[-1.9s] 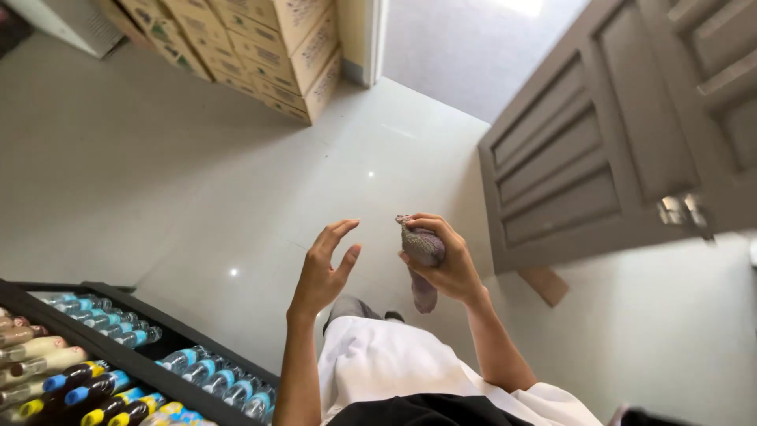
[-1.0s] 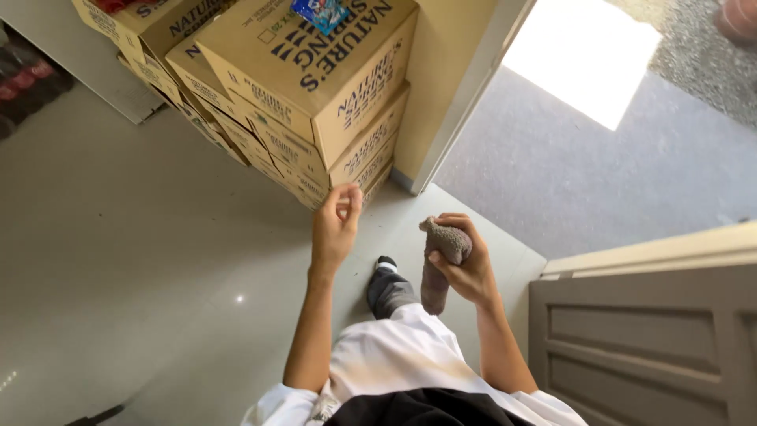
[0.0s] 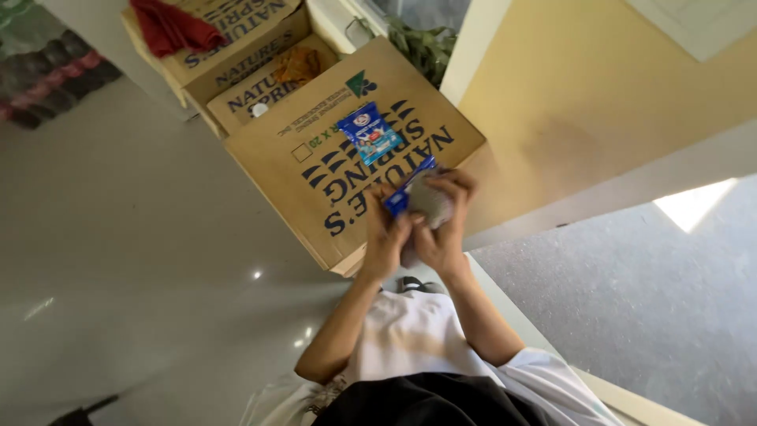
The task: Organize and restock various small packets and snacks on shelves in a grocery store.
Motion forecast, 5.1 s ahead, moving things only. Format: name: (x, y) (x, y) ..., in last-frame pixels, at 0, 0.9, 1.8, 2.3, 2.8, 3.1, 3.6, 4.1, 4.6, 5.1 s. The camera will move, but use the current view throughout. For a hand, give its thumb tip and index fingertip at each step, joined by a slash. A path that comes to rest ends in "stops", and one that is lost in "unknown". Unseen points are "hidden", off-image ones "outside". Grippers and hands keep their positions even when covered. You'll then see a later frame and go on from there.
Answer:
gray-purple cleaning cloth: (427, 211) (420, 133) (415, 149) (428, 157) (433, 162) (430, 181) (448, 153) (399, 183) (417, 176) (436, 154)
blue Bear Brand milk sachet: (406, 191) (388, 202) (390, 181) (336, 177) stops
blue Bear Brand milk sachet: (370, 134) (370, 134) (370, 134) (370, 134) (400, 134) (409, 153) (421, 190) (386, 145) (398, 146) (392, 160)
left hand: (404, 211)/(393, 199) (411, 208)/(390, 184) (378, 197)/(379, 179) (370, 156)/(337, 137) (396, 154)/(388, 149) (412, 182)/(403, 136) (457, 206)/(420, 154) (380, 170)/(383, 130) (372, 163)/(410, 154) (402, 154)/(363, 135)
right hand: (407, 208)/(426, 180) (412, 122)/(414, 107) (402, 141)/(413, 123) (428, 134)/(431, 127) (433, 152)/(438, 135) (425, 179)/(433, 158) (428, 150)/(448, 130) (394, 183)/(408, 154) (408, 167)/(420, 145) (439, 126)/(442, 120)

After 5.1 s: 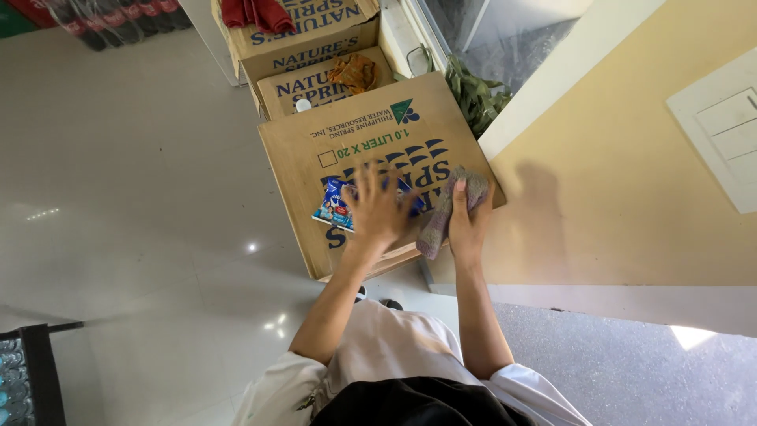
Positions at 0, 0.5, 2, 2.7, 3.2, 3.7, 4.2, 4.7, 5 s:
gray-purple cleaning cloth: (452, 207) (388, 257) outside outside outside hidden hidden hidden hidden
blue Bear Brand milk sachet: (336, 205) (359, 239) outside hidden hidden hidden hidden hidden hidden
blue Bear Brand milk sachet: (408, 198) (356, 228) outside outside hidden hidden hidden hidden hidden
left hand: (419, 195)/(388, 166) (355, 221)/(341, 216) outside outside unknown
right hand: (462, 182)/(468, 177) (378, 241)/(389, 223) outside outside unknown

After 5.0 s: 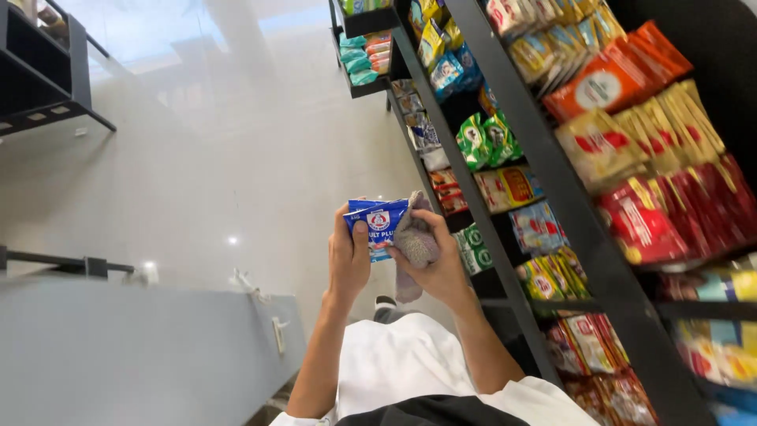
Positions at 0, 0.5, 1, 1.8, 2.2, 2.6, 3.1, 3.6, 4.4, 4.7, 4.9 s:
gray-purple cleaning cloth: (414, 246) (391, 65) outside outside outside outside outside outside (398, 32) (403, 150) (402, 236)
blue Bear Brand milk sachet: (377, 227) (375, 38) outside outside outside outside outside outside outside outside hidden
blue Bear Brand milk sachet: (377, 220) (375, 24) outside hidden hidden hidden hidden hidden hidden hidden hidden
gold Nescafe coffee sachet: hidden outside outside outside outside outside outside outside (415, 37) (415, 148) (424, 224)
bunch of light-blue chocolate milk sachets: hidden outside outside outside outside outside outside outside (432, 7) (450, 137) (461, 230)
left hand: (360, 219)/(359, 204) (361, 27)/(358, 14) outside outside outside outside outside outside (420, 1)/outside (430, 135)/(461, 134) (451, 225)/(484, 230)
right hand: (392, 250)/(414, 213) (374, 65)/(401, 37) outside outside outside outside outside outside (397, 27)/(415, 19) (407, 142)/(427, 144) (411, 225)/(432, 239)

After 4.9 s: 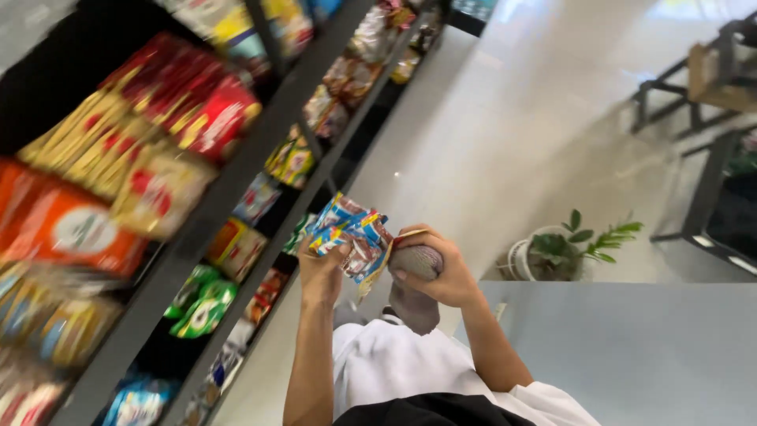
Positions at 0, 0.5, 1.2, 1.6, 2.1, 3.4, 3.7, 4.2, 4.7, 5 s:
gray-purple cleaning cloth: (416, 272) (534, 111) outside outside outside outside outside outside outside outside
gold Nescafe coffee sachet: (378, 267) (510, 97) outside outside outside outside outside outside outside outside
bunch of light-blue chocolate milk sachets: (351, 237) (497, 73) outside outside outside outside outside outside outside outside
left hand: (358, 247)/(337, 219) (496, 79)/(498, 69) outside outside outside outside outside outside outside outside
right hand: (399, 274)/(398, 247) (517, 110)/(529, 89) outside outside outside outside outside outside outside outside

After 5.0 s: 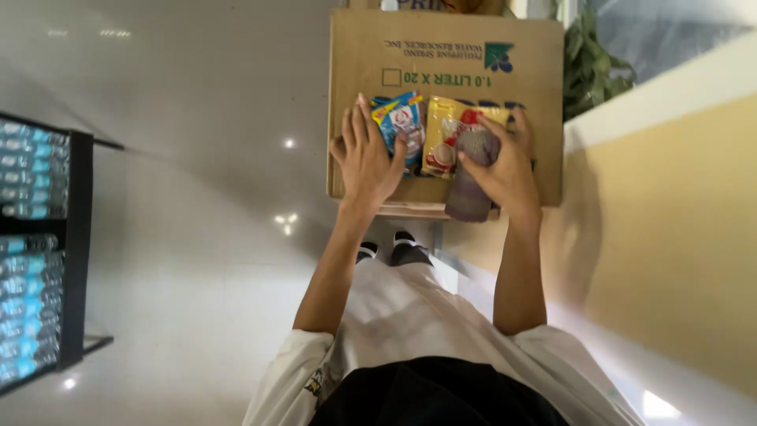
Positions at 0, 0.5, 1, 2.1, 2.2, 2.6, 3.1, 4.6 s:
gray-purple cleaning cloth: (474, 166) (374, 241) outside outside outside outside outside outside
gold Nescafe coffee sachet: (453, 136) (454, 159) hidden hidden hidden hidden hidden hidden
bunch of light-blue chocolate milk sachets: (400, 128) (387, 154) hidden hidden hidden hidden hidden hidden
left hand: (398, 139)/(358, 103) (346, 233)/(299, 207) outside outside outside outside outside outside
right hand: (461, 161)/(480, 122) (361, 240)/(362, 211) outside outside outside outside outside outside

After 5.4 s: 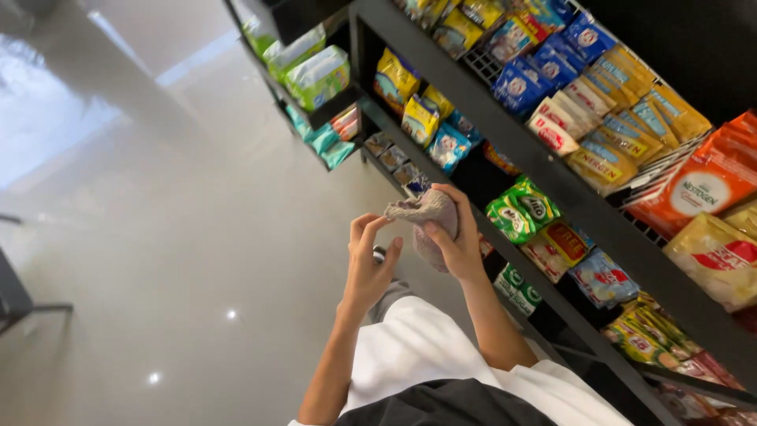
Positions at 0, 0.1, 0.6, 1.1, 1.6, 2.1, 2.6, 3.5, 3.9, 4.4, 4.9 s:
gray-purple cleaning cloth: (431, 219) (436, 177) (469, 107) (464, 88) (455, 98) (503, 197) outside outside outside outside outside
bunch of blue choco sachets with red tops: (516, 37) (516, 37) (516, 37) (516, 37) (517, 41) (517, 103) outside outside outside outside outside
left hand: (400, 239)/(385, 219) (399, 202)/(393, 181) (439, 93)/(447, 73) (518, 48)/(556, 16) (512, 38)/(519, 37) (489, 90)/(494, 83) (562, 408)/(577, 389) outside outside outside outside
right hand: (425, 224)/(434, 189) (431, 179)/(444, 149) (463, 103)/(492, 90) (460, 84)/(498, 81) (450, 90)/(488, 93) (481, 188)/(541, 204) outside outside outside outside outside

